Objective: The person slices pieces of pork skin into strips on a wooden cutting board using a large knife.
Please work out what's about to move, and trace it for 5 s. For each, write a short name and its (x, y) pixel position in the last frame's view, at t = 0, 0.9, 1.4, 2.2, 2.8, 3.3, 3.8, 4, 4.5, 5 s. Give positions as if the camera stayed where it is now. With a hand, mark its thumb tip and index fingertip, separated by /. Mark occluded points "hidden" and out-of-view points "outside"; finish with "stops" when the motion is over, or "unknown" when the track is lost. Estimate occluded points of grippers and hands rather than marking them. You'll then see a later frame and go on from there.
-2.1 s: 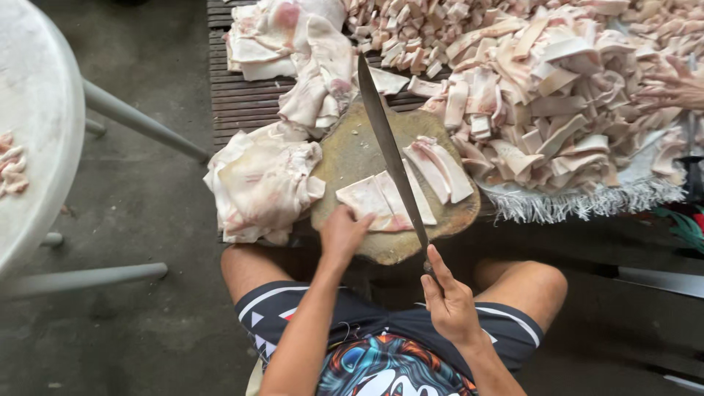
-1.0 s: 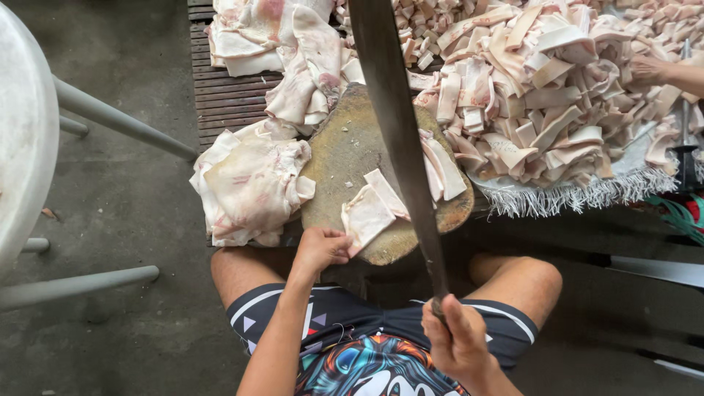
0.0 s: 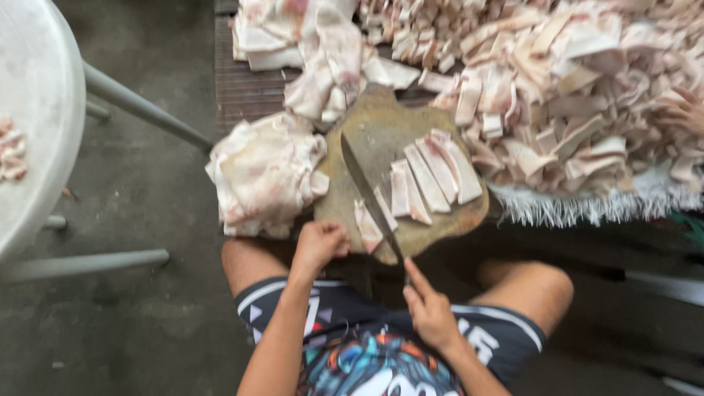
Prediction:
large knife: (377, 215) (492, 188) (580, 155) (429, 205) (458, 189) (487, 224) (451, 232) (450, 229) (452, 222) (451, 221)
rectangular pork skin piece: (372, 222) (417, 168) (472, 100) hidden hidden hidden hidden hidden hidden hidden
large triangular pork skin sheet: (339, 53) (339, 53) (339, 53) (341, 77) (387, 95) (413, 186) (395, 192) (393, 191) (395, 184) (402, 191)
left hand: (340, 226)/(342, 227) (430, 185)/(402, 146) (500, 120)/(471, 92) (351, 103)/(340, 103) (386, 93)/(393, 71) (349, 210)/(353, 205) (324, 201)/(326, 191) (365, 233)/(367, 224) (371, 227)/(377, 225) (412, 192)/(395, 160)
right hand: (402, 281)/(406, 250) (476, 281)/(498, 252) (520, 279)/(552, 257) (432, 273)/(444, 250) (453, 246)/(467, 222) (475, 294)/(492, 266) (446, 302)/(461, 273) (445, 295)/(461, 267) (446, 289)/(462, 264) (445, 285)/(461, 260)

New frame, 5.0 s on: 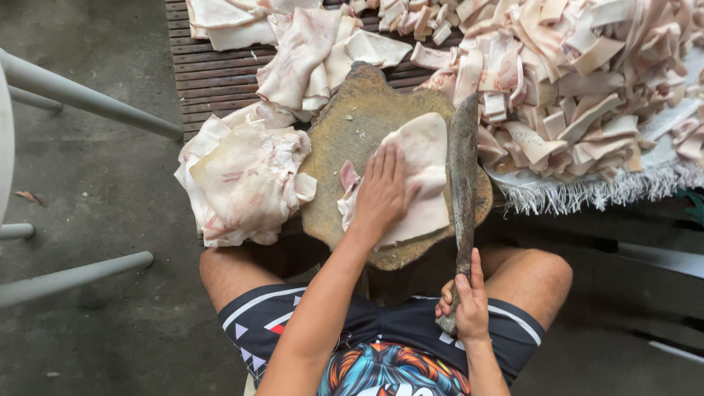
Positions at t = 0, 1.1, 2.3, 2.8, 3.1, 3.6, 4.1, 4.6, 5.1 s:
large knife: (463, 209) (465, 212) (434, 199) (577, 167) (442, 203) (426, 197) (510, 159) (437, 200) (400, 217)
large triangular pork skin sheet: (409, 181) (436, 156) (381, 218) (378, 208) (381, 222) (375, 212) (375, 211) (360, 224) (343, 233)
left hand: (420, 182)/(400, 147) (413, 197)/(437, 156) (345, 200)/(335, 195) (330, 203)/(324, 194) (334, 207)/(329, 197) (337, 205)/(331, 197) (336, 202)/(331, 194) (323, 204)/(317, 192) (310, 221)/(304, 198)
right hand: (460, 279)/(475, 250) (462, 284)/(476, 253) (443, 283)/(453, 257) (504, 327)/(545, 318) (449, 272)/(457, 243) (445, 289)/(452, 266) (489, 337)/(525, 318) (460, 287)/(466, 255) (441, 302)/(443, 270)

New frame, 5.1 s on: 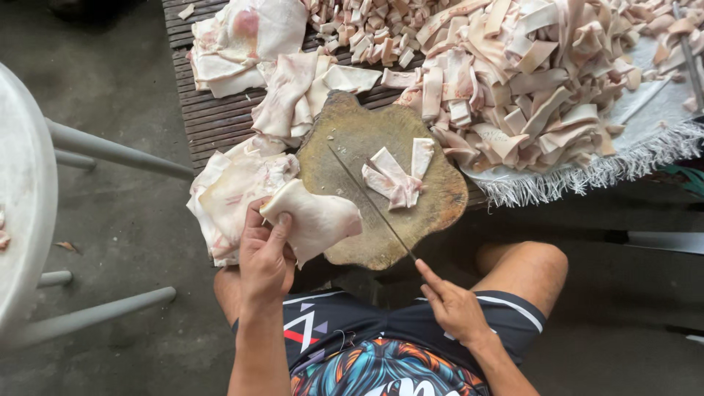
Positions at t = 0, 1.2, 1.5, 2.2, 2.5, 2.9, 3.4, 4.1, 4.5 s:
large knife: (378, 212) (413, 185) (411, 190) (387, 177) (378, 186) (386, 196) (425, 154) (358, 201) (380, 190)
large triangular pork skin sheet: (313, 220) (355, 180) (354, 189) (351, 200) (356, 204) (354, 205) (350, 214) (353, 214) (355, 218)
left hand: (285, 213)/(279, 195) (360, 208)/(324, 201) (356, 195)/(351, 186) (318, 212)/(320, 210) (315, 213)/(316, 205) (317, 223)/(317, 217) (322, 223)/(321, 221) (329, 225)/(331, 225) (337, 223)/(342, 225)
right hand: (425, 287)/(423, 257) (437, 268)/(441, 236) (437, 258)/(440, 229) (422, 271)/(424, 240) (417, 267)/(413, 234) (424, 272)/(422, 244) (445, 302)/(465, 285) (400, 289)/(394, 264) (413, 272)/(413, 244)

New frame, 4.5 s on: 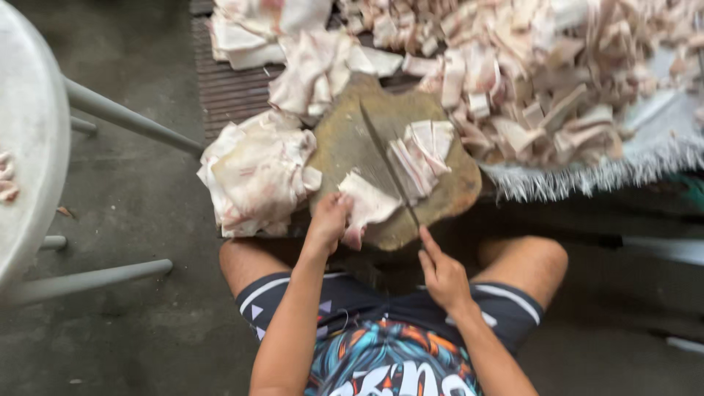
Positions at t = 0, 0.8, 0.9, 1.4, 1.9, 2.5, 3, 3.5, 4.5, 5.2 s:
large knife: (396, 178) (371, 192) (376, 183) (364, 187) (396, 173) (395, 178) (389, 179) (349, 206) (384, 218) (436, 167)
large triangular pork skin sheet: (366, 205) (363, 195) (365, 192) (358, 193) (364, 216) (355, 210) (363, 212) (360, 211) (376, 192) (376, 192)
left hand: (349, 208)/(353, 210) (345, 203)/(337, 190) (346, 210)/(334, 193) (352, 230)/(343, 220) (347, 198)/(353, 212) (321, 211)/(329, 219) (329, 221)/(332, 225) (329, 222)/(332, 226) (316, 215)/(316, 218) (344, 190)/(329, 181)
right hand: (421, 261)/(424, 233) (403, 266)/(401, 238) (406, 263)/(406, 233) (398, 275)/(397, 246) (426, 250)/(430, 221) (423, 253)/(427, 223) (417, 263)/(420, 232) (382, 284)/(381, 252) (415, 301)/(417, 270) (439, 249)/(452, 217)

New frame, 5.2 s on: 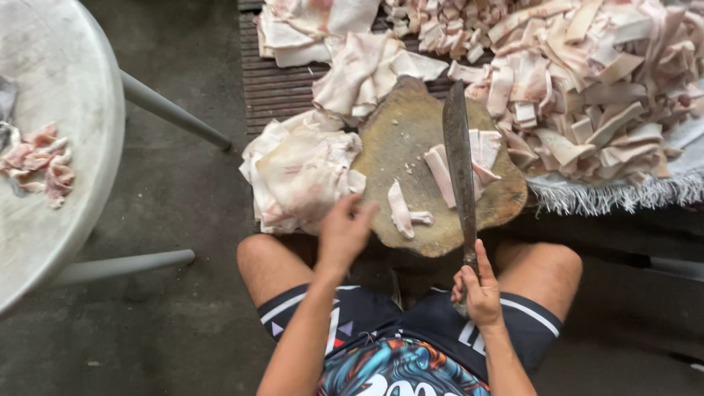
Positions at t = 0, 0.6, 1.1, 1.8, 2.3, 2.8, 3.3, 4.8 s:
large knife: (464, 189) (473, 201) (467, 199) (400, 206) (402, 203) (436, 171) (416, 197) (526, 166)
large triangular pork skin sheet: (405, 211) (415, 222) (421, 229) (404, 219) (400, 219) (400, 217) (398, 222) hidden
left hand: (373, 207)/(358, 197) (428, 204)/(426, 184) (415, 222)/(409, 219) (392, 223)/(385, 226) (385, 216)/(377, 220) (381, 217)/(380, 214) (375, 218)/(375, 217) (475, 183)/(440, 145)
right hand: (464, 272)/(478, 241) (471, 284)/(488, 254) (468, 287)/(484, 257) (435, 293)/(437, 263) (431, 293)/(433, 264) (456, 314)/(475, 290) (443, 304)/(449, 268) (510, 265)/(533, 237)

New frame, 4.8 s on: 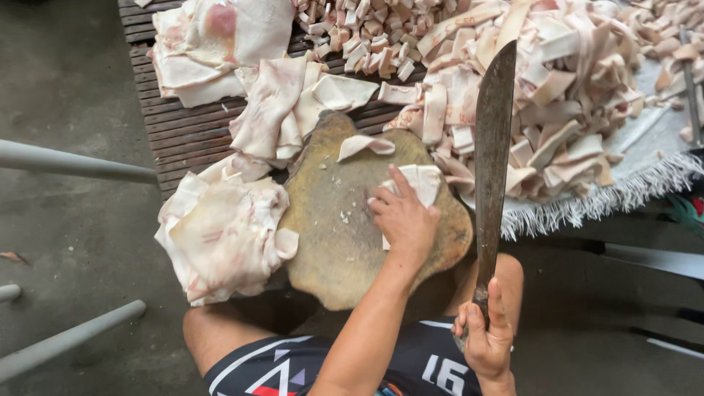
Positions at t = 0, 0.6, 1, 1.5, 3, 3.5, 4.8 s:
large knife: (489, 192) (529, 179) (623, 158) (477, 169) (441, 214) (456, 248) (452, 237)
bunch of pork skin strips: (412, 189) (421, 155) (591, 21) hidden hidden hidden hidden
pink-patched pork skin piece: (267, 107) (267, 107) (267, 107) (267, 107) (288, 112) (388, 188) (407, 220)
left hand: (433, 212)/(389, 170) (441, 159)/(412, 130) (446, 179)/(441, 152) (360, 172)/(357, 161) (271, 113)/(266, 101) (322, 197)/(311, 198) (384, 230)/(397, 210)
right hand: (470, 311)/(495, 282) (529, 306)/(551, 273) (601, 299)/(564, 289) (493, 299)/(514, 262) (450, 295)/(462, 265) (466, 313)/(472, 278) (454, 317)/(457, 283)

